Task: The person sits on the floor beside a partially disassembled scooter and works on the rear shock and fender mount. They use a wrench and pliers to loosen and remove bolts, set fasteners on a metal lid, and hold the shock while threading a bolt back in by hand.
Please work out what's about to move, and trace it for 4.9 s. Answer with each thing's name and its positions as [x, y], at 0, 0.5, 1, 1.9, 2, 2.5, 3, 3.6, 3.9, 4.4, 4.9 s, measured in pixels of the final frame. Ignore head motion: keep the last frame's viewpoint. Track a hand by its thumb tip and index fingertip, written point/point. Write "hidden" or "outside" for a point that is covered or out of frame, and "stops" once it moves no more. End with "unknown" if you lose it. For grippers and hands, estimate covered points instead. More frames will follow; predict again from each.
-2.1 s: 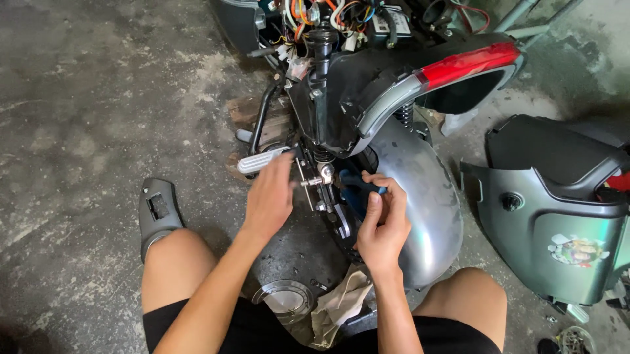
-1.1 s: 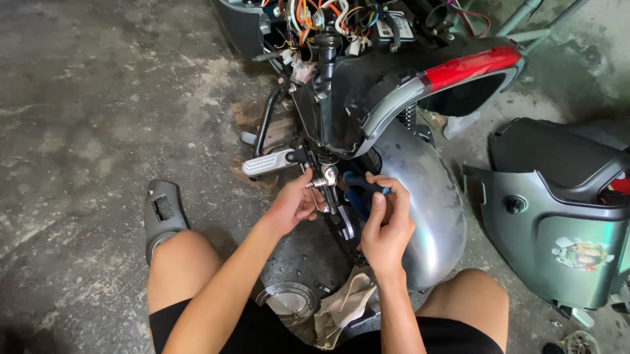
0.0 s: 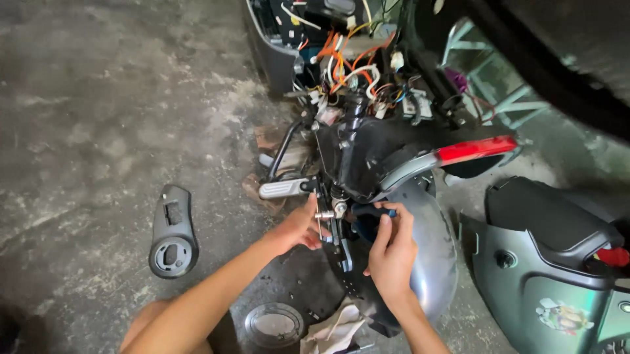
T-handle socket wrench: [321, 215] [330, 219] [332, 221] [328, 222] [333, 224] [329, 219] [325, 220] [327, 219] [324, 218] [325, 218] [329, 217]
blue-handled pliers: [368, 212] [374, 218] [385, 223] [388, 223] [389, 224] [384, 222] [380, 223] [381, 223] [381, 221] stops
left hand: [316, 198]/[326, 220] [328, 226]/[315, 214] [330, 222]/[321, 204] [329, 218]/[321, 225] [330, 235]/[328, 210] [325, 206]/[324, 235] [331, 212]/[319, 225] [329, 226]/[314, 216] [319, 205]/[317, 233] [329, 208]/[319, 232] [325, 226]/[317, 212]
right hand: [386, 218]/[387, 205] [392, 217]/[395, 206] [396, 224]/[400, 212] [398, 225]/[399, 213] [399, 224]/[401, 212] [396, 224]/[398, 211] [392, 224]/[395, 211] [392, 223]/[394, 211] [393, 223]/[396, 210] [391, 220]/[394, 208] [391, 218]/[394, 205]

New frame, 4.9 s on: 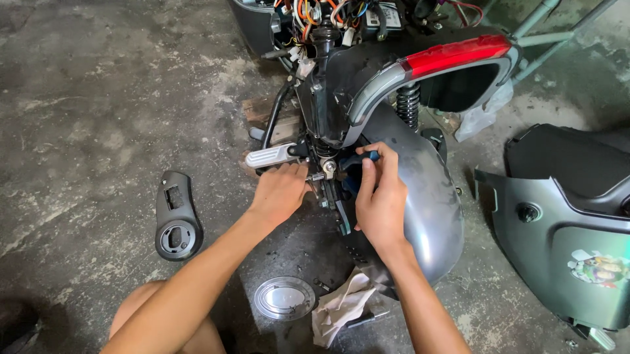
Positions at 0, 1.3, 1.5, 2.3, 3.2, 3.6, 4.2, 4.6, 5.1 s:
T-handle socket wrench: [314, 178] [312, 177] [317, 176] [311, 180] [315, 176] [313, 176] [311, 181] [310, 182] [282, 209]
blue-handled pliers: [354, 162] [355, 161] [355, 161] [355, 162] [357, 162] [359, 169] [349, 214] stops
left hand: [310, 188]/[300, 174] [305, 185]/[302, 154] [316, 175]/[302, 183] [294, 177]/[306, 164] [308, 168]/[317, 180] [314, 178]/[311, 181] [314, 171]/[308, 187] [309, 168]/[309, 190] [294, 197]/[277, 218]
right hand: [366, 162]/[368, 148] [366, 159]/[367, 146] [367, 160]/[366, 147] [368, 160]/[368, 146] [370, 162]/[369, 148] [373, 175]/[376, 159] [345, 241]/[355, 247] [357, 239]/[365, 239] [351, 249]/[365, 242]

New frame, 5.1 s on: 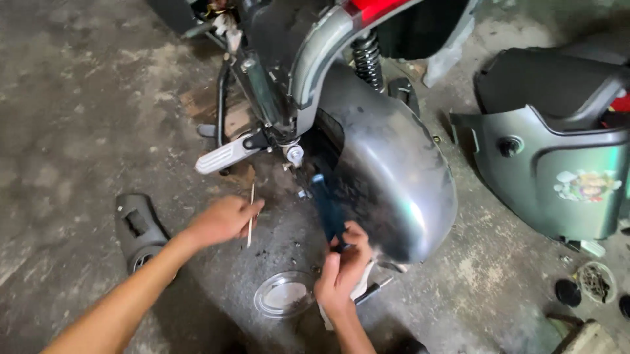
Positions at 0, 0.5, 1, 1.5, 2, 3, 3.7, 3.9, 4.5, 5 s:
T-handle socket wrench: [252, 212] [233, 267] [235, 268] [233, 277] [232, 281] [231, 291] stops
blue-handled pliers: [328, 206] [326, 193] [287, 148] [287, 137] [287, 131] [319, 294] [281, 251] [272, 256] stops
left hand: [260, 199]/[248, 226] [240, 263]/[228, 268] [239, 268]/[229, 275] [234, 291]/[224, 293] unknown
right hand: [334, 246]/[347, 236] [345, 215]/[347, 201] [288, 133]/[298, 113] [294, 118]/[306, 97] [285, 111]/[294, 88] [348, 256]/[354, 254] [307, 247]/[308, 247] [291, 255]/[293, 254] [295, 189]/[301, 151] [291, 175]/[291, 149]

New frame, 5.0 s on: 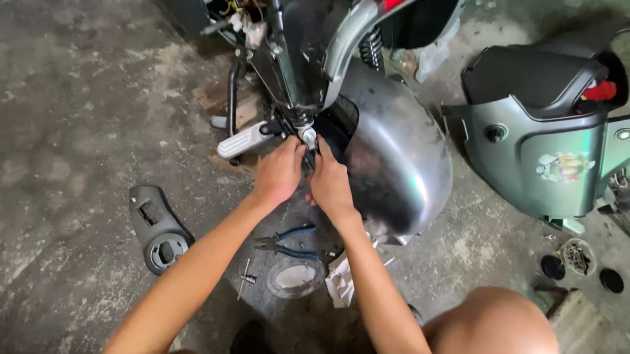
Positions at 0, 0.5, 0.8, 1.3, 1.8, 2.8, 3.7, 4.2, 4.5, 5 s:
T-handle socket wrench: [246, 278] [246, 278] [246, 278] [246, 278] [246, 278] [256, 225] [276, 144] [272, 139] [274, 141] [273, 148]
left hand: [304, 146]/[298, 147] [300, 141]/[297, 150] [303, 136]/[304, 151] [302, 140]/[295, 144] [278, 201]/[268, 202] [264, 215]/[263, 216] [283, 150]/[277, 144] [273, 148]/[264, 118] [271, 158]/[270, 141] [279, 156]/[267, 153]
right hand: [319, 154]/[318, 132] [319, 147]/[316, 135] [316, 144]/[317, 129] [318, 143]/[315, 124] [314, 146]/[310, 126] [319, 143]/[314, 134] stops

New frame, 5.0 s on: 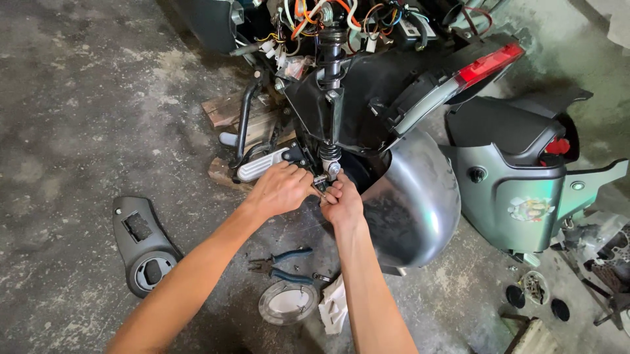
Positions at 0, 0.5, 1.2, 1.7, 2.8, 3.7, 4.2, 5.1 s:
left hand: [315, 189]/[303, 186] [305, 171]/[299, 177] [307, 171]/[312, 191] [303, 192]/[305, 182] [316, 177]/[306, 186] [318, 176]/[314, 194] [315, 172]/[317, 196] [332, 181]/[328, 186]
right hand: [340, 171]/[341, 173] [343, 169]/[340, 175] [342, 171]/[341, 174] [341, 172]/[338, 177] [343, 170]/[337, 185] [350, 174]/[339, 191] [356, 175]/[340, 180] [325, 295]/[312, 301]

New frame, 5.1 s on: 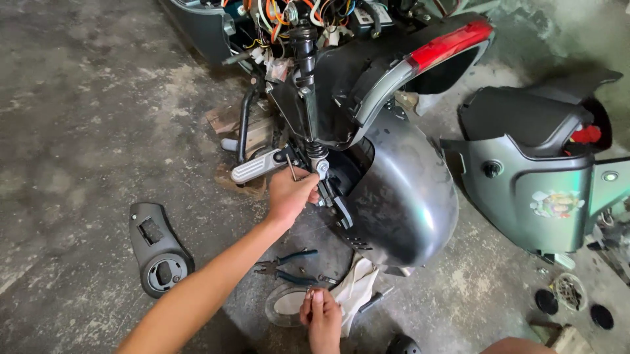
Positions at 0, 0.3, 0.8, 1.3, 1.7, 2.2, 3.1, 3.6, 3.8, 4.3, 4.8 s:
T-handle socket wrench: [294, 174] [307, 184] [300, 201] [267, 273] [252, 274] [252, 278] [253, 281] [245, 260] [245, 259] [239, 261] [226, 271]
steel bolt: hidden hidden [324, 196] [286, 234] [262, 257] [255, 258] [257, 263] [253, 248] [251, 246] [249, 251] [248, 239]
left hand: [317, 175]/[313, 180] [320, 184]/[315, 182] [314, 194]/[314, 195] [270, 272]/[279, 258] [253, 277]/[261, 261] [261, 288]/[254, 263] [261, 292]/[257, 269] [253, 259]/[247, 251] [251, 257]/[245, 251] [246, 262]/[244, 251] [232, 267]/[228, 262]
right hand: [319, 290]/[307, 297] [330, 290]/[318, 296] [334, 288]/[322, 294] [315, 288]/[309, 287] [288, 255]/[281, 258] [273, 245]/[263, 247] [267, 250]/[260, 248] [264, 242]/[262, 239] [265, 242]/[265, 236] [253, 250]/[248, 246] [248, 242]/[244, 234]

